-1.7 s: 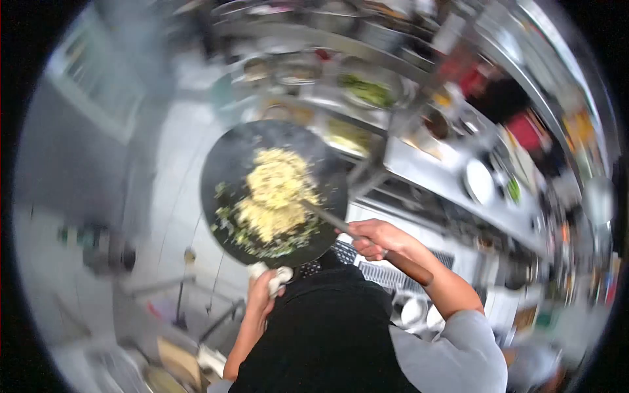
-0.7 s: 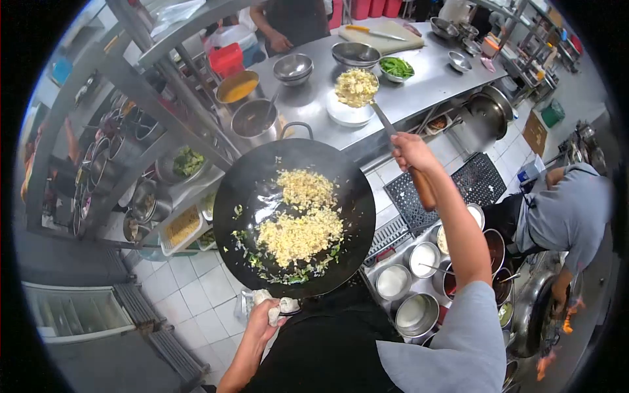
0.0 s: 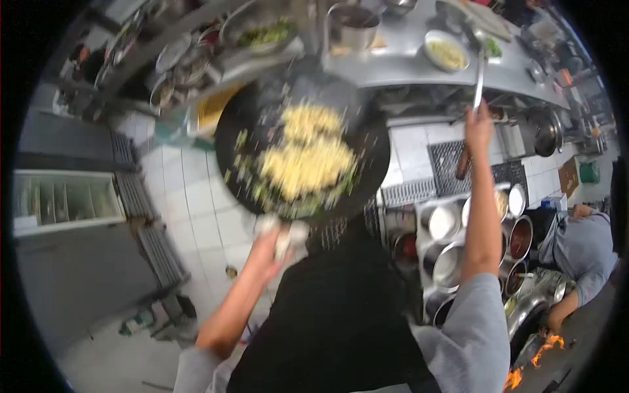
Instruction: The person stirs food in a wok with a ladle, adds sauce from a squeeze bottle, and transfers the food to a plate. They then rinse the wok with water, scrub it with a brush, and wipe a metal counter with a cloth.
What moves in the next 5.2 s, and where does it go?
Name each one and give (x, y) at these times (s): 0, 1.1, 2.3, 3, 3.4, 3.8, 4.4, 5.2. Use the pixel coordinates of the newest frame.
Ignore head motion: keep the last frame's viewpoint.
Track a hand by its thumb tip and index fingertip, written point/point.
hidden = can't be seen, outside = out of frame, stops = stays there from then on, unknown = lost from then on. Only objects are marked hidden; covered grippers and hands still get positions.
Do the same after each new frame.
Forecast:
large black wok: (303, 140) (320, 131) (363, 133) (359, 131) (352, 147) (323, 160) (362, 133) (412, 129)
long metal ladle with wooden handle: (479, 93) (323, 228) (492, 105) (482, 85) (533, 158) (431, 188) (395, 180) (527, 117)
small white cloth: (283, 235) (299, 224) (315, 245) (316, 245) (328, 231) (319, 218) (343, 208) (393, 246)
left hand: (278, 229)/(284, 230) (305, 227)/(302, 223) (310, 240)/(314, 234) (313, 237)/(318, 238) (322, 224)/(329, 223) (317, 211)/(322, 211) (348, 203)/(351, 207) (394, 237)/(389, 229)
right hand: (471, 108)/(480, 100) (331, 244)/(330, 246) (493, 120)/(488, 117) (476, 101)/(486, 92) (536, 191)/(531, 180) (441, 212)/(438, 197) (405, 194)/(405, 195) (527, 125)/(523, 121)

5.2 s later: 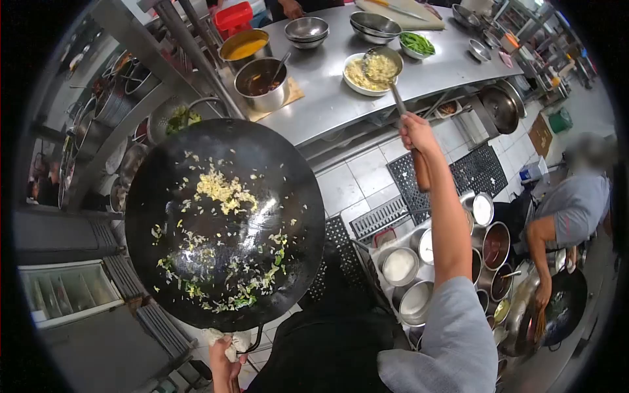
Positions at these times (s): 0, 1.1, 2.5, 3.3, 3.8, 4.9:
large black wok: (225, 224) (243, 271) (194, 208) (212, 220) (240, 192) (264, 217)
long metal ladle with wooden handle: (400, 106) (371, 248) (254, 268) (218, 239) (279, 69) outside
small white cloth: (231, 344) (265, 330) (240, 281) (233, 294) (215, 278) (194, 281)
left hand: (226, 337)/(227, 329) (259, 326)/(267, 323) (242, 279)/(244, 275) (233, 290)/(237, 289) (215, 274)/(222, 273) (191, 276)/(198, 274)
right hand: (404, 117)/(399, 115) (398, 310)/(399, 281) (263, 289)/(267, 276) (242, 245)/(235, 250) (274, 102)/(294, 70) outside/(370, 392)

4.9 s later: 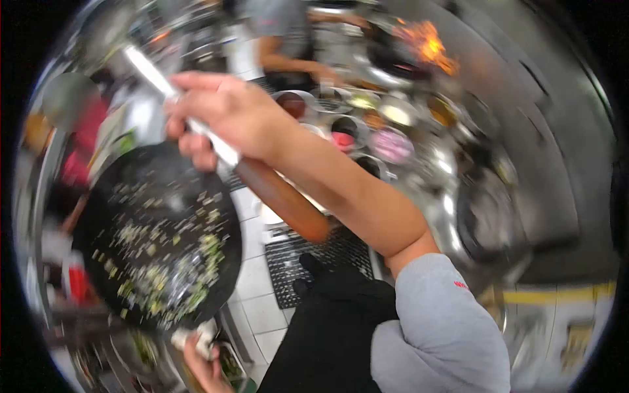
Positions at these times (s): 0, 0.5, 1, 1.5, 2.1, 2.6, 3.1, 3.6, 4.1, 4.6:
large black wok: (157, 236) (200, 355) (502, 267) (504, 253) (504, 276) (506, 256) (505, 245) (500, 267) (503, 289) (506, 285)
long metal ladle with wooden handle: (182, 106) hidden (541, 134) (520, 123) (547, 295) (556, 185) (503, 114) (562, 228) (520, 346) (476, 390)
small white cloth: (199, 338) (178, 382) (430, 340) (449, 307) (452, 293) (450, 294) (451, 293) (449, 292) (452, 294) (454, 296)
left hand: (191, 336)/(194, 331) (172, 378)/(182, 377) (438, 337)/(439, 337) (457, 299)/(453, 301) (464, 287)/(460, 293) (460, 288)/(455, 292) (460, 284)/(457, 288) (459, 280)/(456, 290) (464, 284)/(461, 294) (466, 286)/(461, 297)

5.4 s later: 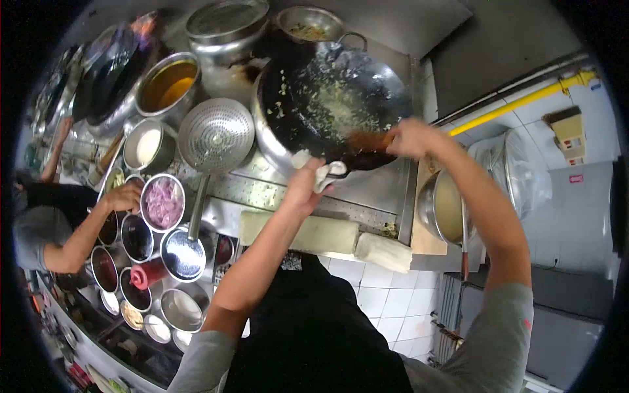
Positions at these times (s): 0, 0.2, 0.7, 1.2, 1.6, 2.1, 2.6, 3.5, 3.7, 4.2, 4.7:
large black wok: (336, 106) (325, 103) (332, 97) (345, 97) (349, 99) (361, 97) (339, 99) (337, 97) (348, 106) (357, 110) (348, 98)
long metal ladle with wooden handle: (465, 221) (465, 221) (465, 221) (465, 221) (465, 221) (465, 221) (465, 221) (465, 221) (465, 221) (477, 206) (430, 79)
bamboo wok brush: (378, 142) (342, 133) (295, 101) (333, 109) (350, 85) (387, 96) (381, 123) (345, 127) (410, 136) (381, 221) (381, 221)
left hand: (322, 160)/(324, 162) (323, 160)/(325, 161) (318, 158)/(325, 159) (321, 156)/(322, 159) (321, 156)/(321, 158) (311, 152)/(324, 152) (314, 151)/(320, 155) (325, 157)/(326, 159) (319, 163)/(322, 163) stops
right hand: (393, 148)/(394, 138) (359, 133)/(361, 131) (314, 114)/(314, 107) (350, 119)/(356, 116) (368, 90)/(368, 83) (406, 99)/(407, 91) (399, 129)/(402, 122) (357, 130)/(366, 121) (437, 169)/(442, 158) (468, 226)/(475, 217) (434, 105)/(437, 99)

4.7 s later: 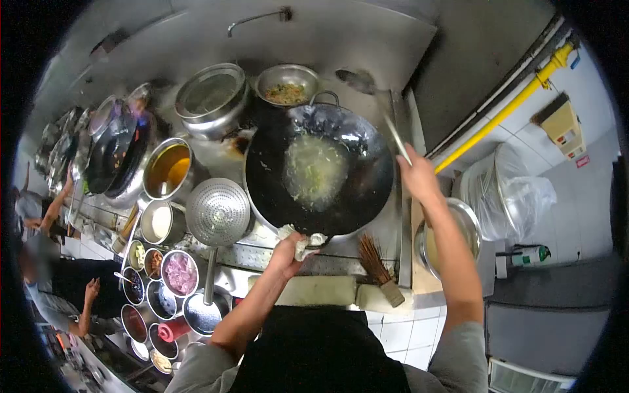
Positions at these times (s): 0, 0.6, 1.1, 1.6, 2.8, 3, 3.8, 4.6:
large black wok: (319, 170) (277, 125) (249, 83) (251, 74) (314, 172) (314, 171) (315, 173) (311, 185)
long metal ladle with wooden handle: (393, 133) (337, 61) (283, 41) (298, 66) (233, 91) (232, 99) (333, 178) (364, 200)
small white cloth: (302, 242) (262, 197) (249, 115) (247, 78) (293, 240) (294, 242) (297, 242) (270, 317)
left hand: (301, 234)/(306, 234) (255, 183)/(264, 183) (254, 103)/(256, 107) (263, 81)/(256, 83) (296, 231)/(304, 233) (290, 231)/(300, 234) (301, 233)/(303, 235) (271, 315)/(273, 309)
right hand: (403, 158)/(407, 148) (348, 70)/(357, 73) (301, 50)/(301, 50) (291, 57)/(294, 55) (229, 104)/(236, 107) (222, 101)/(223, 105) (339, 182)/(336, 191) (386, 239)/(387, 218)

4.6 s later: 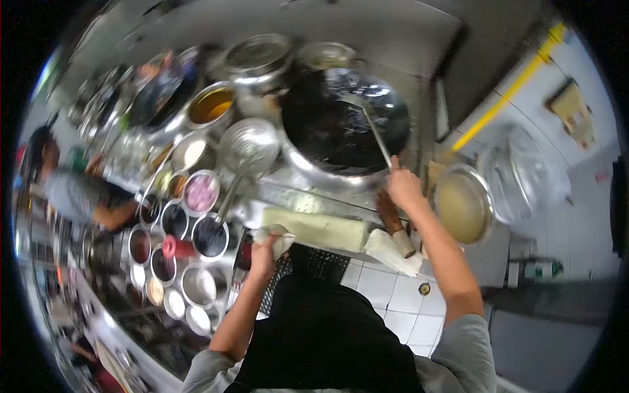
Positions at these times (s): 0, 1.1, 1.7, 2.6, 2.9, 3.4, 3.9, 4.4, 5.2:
long metal ladle with wooden handle: (380, 142) hidden hidden (336, 153) (336, 153) (336, 153) hidden hidden hidden
small white cloth: (275, 241) (271, 226) (271, 226) hidden hidden hidden hidden hidden hidden
left hand: (276, 233)/(279, 230) outside outside (143, 360)/(142, 356) (112, 329)/(110, 324) (124, 303)/(128, 304) (103, 260)/(106, 260) (91, 212)/(93, 216) (77, 172)/(80, 173)
right hand: (397, 176)/(400, 159) (252, 364)/(240, 357) (219, 386)/(214, 383) (153, 355)/(154, 360) (128, 315)/(127, 320) (129, 275)/(130, 278) (135, 260)/(133, 263) (127, 239)/(130, 242) (97, 225)/(100, 225)

